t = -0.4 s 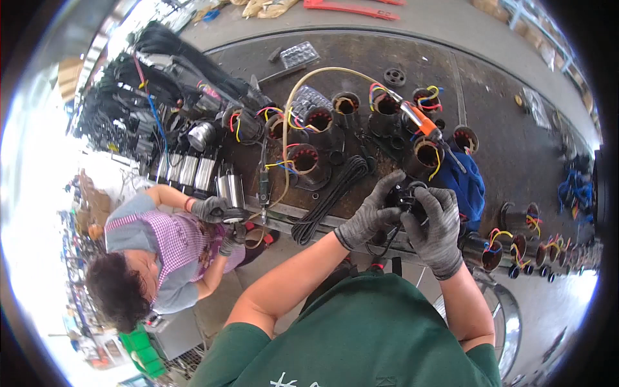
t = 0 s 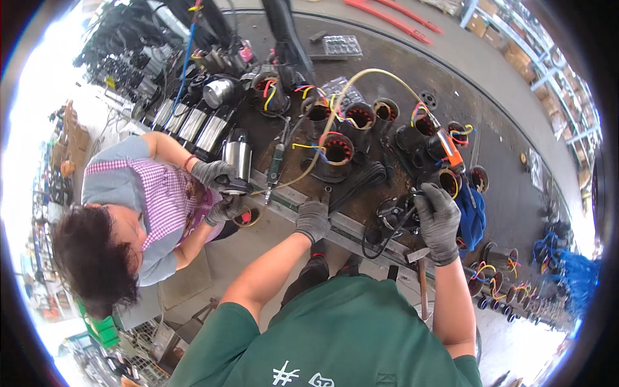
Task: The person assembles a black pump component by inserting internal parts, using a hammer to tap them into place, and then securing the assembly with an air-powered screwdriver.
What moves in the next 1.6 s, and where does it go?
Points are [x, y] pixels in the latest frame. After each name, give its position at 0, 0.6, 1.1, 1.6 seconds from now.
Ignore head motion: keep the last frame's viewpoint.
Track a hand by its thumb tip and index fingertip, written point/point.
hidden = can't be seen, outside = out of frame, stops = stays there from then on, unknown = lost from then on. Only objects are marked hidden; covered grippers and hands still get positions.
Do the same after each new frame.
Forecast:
black pump assembly: [401, 214] [400, 221] [402, 223] [391, 227]
bundled black power cord: [346, 190] [308, 235] [252, 288] [243, 302]
left hand: [328, 215]/[322, 192] [294, 254]/[297, 241] [264, 313]/[246, 305] [258, 326]/[241, 322]
right hand: [419, 199]/[424, 188] [422, 195]/[427, 185] [416, 193]/[419, 181] [399, 198]/[401, 188]

